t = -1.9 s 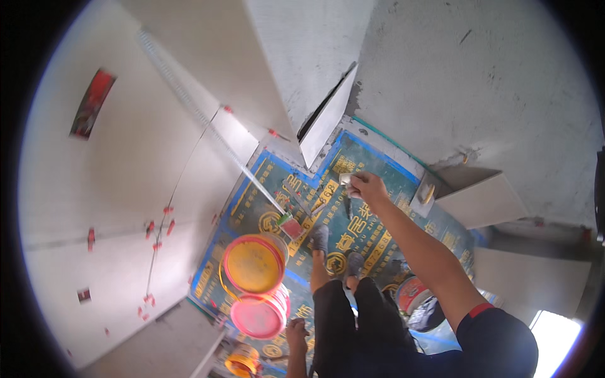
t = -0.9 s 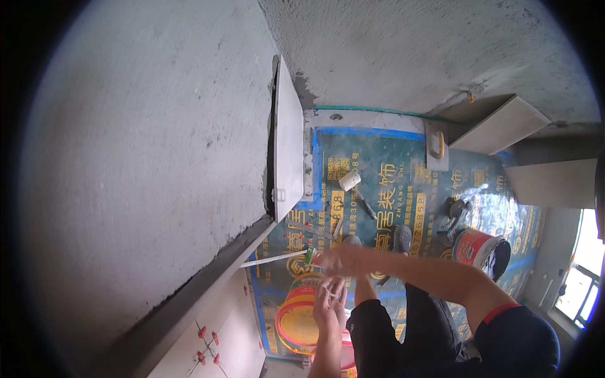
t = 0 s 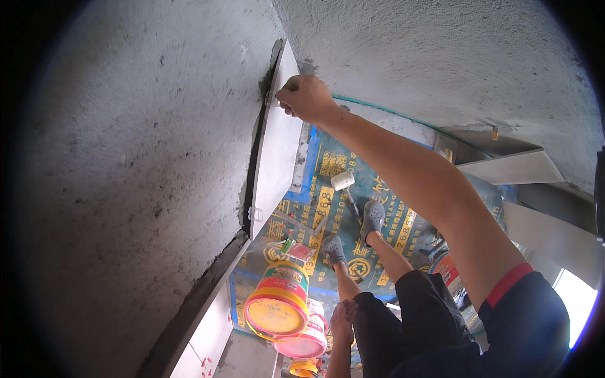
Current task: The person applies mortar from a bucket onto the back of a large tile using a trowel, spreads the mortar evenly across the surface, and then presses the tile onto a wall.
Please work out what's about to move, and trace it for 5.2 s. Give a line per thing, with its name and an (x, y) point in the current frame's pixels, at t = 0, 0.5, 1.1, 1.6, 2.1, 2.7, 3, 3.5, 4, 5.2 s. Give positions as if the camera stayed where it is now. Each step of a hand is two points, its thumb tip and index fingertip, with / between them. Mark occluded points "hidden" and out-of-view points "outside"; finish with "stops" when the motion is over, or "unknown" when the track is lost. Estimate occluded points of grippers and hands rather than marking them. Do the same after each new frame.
bucket with yellow lid: (278, 302) (278, 302) (278, 302) (278, 302) (280, 309) (297, 328) (345, 331) (419, 263) (423, 213) (428, 234)
left hand: (337, 305)/(348, 301) (319, 308)/(325, 307) (320, 340)/(320, 337) (301, 342)/(295, 340) (257, 333)/(261, 331) (277, 333)/(283, 341) (293, 339)/(298, 349) (380, 280)/(379, 297) (389, 223)/(391, 230) (374, 344)/(369, 343)
right hand: (281, 96)/(286, 103) (370, 162)/(375, 167) (397, 311)/(398, 311) (411, 325)/(414, 324) (332, 317)/(336, 309) (386, 347)/(386, 345) (414, 338)/(412, 336) (436, 327)/(434, 326) (430, 331)/(426, 332) (469, 347)/(465, 347)

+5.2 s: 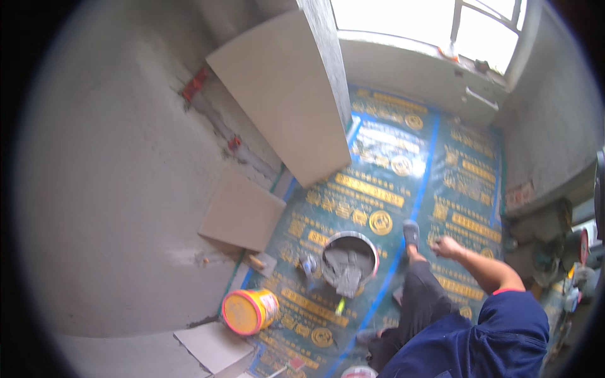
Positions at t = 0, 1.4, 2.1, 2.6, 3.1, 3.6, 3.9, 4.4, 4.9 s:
large beige tile: (288, 94) (272, 91) (302, 114) (294, 117) (192, 134) (116, 224) (111, 266) (127, 327) (123, 331)
left hand: (336, 368)/(343, 369) (220, 107)/(221, 113) (253, 127)/(252, 132) (250, 152)/(255, 152) (163, 217)/(164, 216) (98, 302)/(102, 295) (107, 341)/(112, 337) outside/(125, 368) outside
right hand: (432, 247)/(436, 249) (326, 54)/(323, 60) (322, 104)/(326, 112) (290, 114)/(296, 123) (241, 147)/(249, 157) (198, 204)/(205, 212) (178, 233)/(183, 240) (166, 271)/(172, 282) (173, 278)/(178, 287)

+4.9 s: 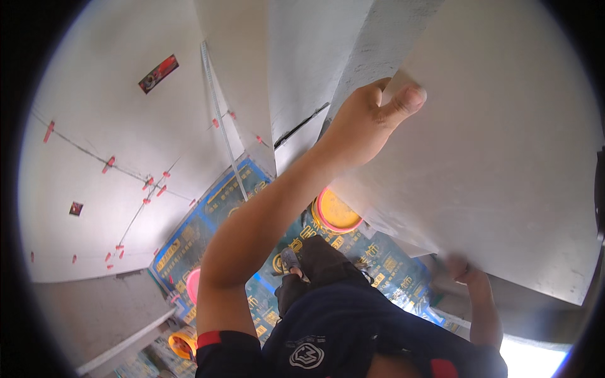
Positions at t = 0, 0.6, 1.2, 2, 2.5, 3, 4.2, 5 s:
large beige tile: (477, 156) (469, 168) (358, 253) (232, 288) (255, 273) (286, 266) (294, 236) (287, 231)
left hand: (430, 96)/(397, 104) (371, 68)/(369, 67) (215, 292)/(283, 199) (169, 320)/(172, 310) (197, 305)/(200, 308) (192, 303)/(195, 307) (282, 272)/(261, 259) (275, 270)/(255, 256)
right hand: (468, 240)/(462, 247) (455, 242)/(452, 252) (403, 271)/(398, 277) (284, 292)/(278, 294) (271, 304)/(274, 310) (255, 303)/(262, 313) (370, 342)/(375, 345) (377, 336)/(382, 339)

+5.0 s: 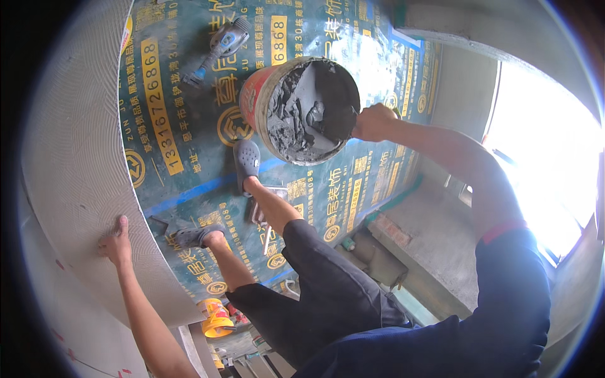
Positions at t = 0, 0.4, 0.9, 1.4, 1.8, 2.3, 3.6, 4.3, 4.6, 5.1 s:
large beige tile: (76, 170) (79, 171) (70, 168) (69, 167) (64, 164) (72, 180) (92, 174) (76, 169) (71, 165) (74, 186)
green-handled trowel: (338, 123) (334, 152) (326, 126) (303, 167) (308, 131) (329, 124) (359, 110) (325, 96) (301, 109) (318, 114)
left hand: (125, 218)/(100, 243) (125, 222)/(101, 246) (121, 221)/(101, 243) (120, 224)/(101, 245) (121, 224)/(101, 244) (123, 224)/(102, 241) (135, 202)/(106, 230) (124, 220)/(106, 234) stops
right hand: (359, 131)/(371, 129) (353, 152)/(365, 164) (341, 136)/(352, 138) (317, 167)/(315, 182) (329, 133)/(341, 141) (351, 135)/(353, 146) (363, 161)/(384, 162) (332, 107)/(344, 110) (312, 126)/(318, 136) (343, 129)/(344, 139)

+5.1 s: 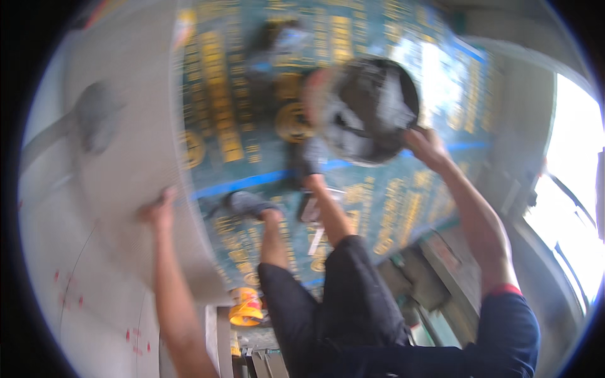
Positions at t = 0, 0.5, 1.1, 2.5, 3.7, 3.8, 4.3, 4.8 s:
large beige tile: (128, 151) (147, 188) (162, 184) (126, 167) (157, 191) (161, 196) (175, 178) (176, 174)
green-handled trowel: (383, 113) (122, 187) (324, 86) (368, 112) (146, 242) (135, 236) (361, 77) (422, 64)
left hand: (171, 190)/(148, 203) (187, 228)/(166, 230) (195, 236)/(177, 248) (173, 239)/(165, 248) (213, 273)/(201, 276) (220, 277)/(211, 278) (213, 252)/(201, 260) (204, 237)/(195, 250)
right hand: (407, 132)/(407, 143) (150, 213)/(164, 169) (345, 163)/(374, 145) (387, 124)/(398, 129) (161, 240)/(154, 223) (151, 233)/(150, 214) (385, 154)/(418, 131) (434, 92)/(437, 85)

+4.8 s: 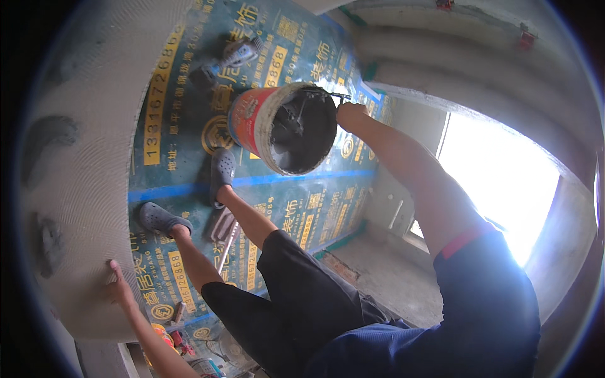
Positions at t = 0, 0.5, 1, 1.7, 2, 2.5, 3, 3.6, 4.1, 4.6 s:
large beige tile: (85, 180) (70, 184) (59, 192) (36, 161) hidden (86, 165) (85, 182) (91, 177) (64, 169) (64, 169)
green-handled trowel: (336, 97) (317, 117) (305, 132) (296, 126) (293, 128) (305, 141) (86, 321) (297, 133) (291, 137) (278, 127)
left hand: (116, 261)/(103, 282) (109, 271)/(96, 288) (107, 280)/(98, 292) (127, 306)/(121, 311) (137, 311)/(132, 314) (152, 296)/(144, 303) (164, 319)/(162, 322) (156, 309)/(149, 312) (182, 327)/(183, 328) (164, 322)/(158, 325)
right hand: (342, 119)/(343, 114) (329, 123)/(329, 120) (315, 138)/(317, 136) (290, 147)/(293, 152) (289, 150)/(290, 157) (325, 188)/(324, 187) (110, 316)/(106, 302) (322, 177)/(326, 163) (309, 153)/(310, 153) (274, 145)/(276, 151)

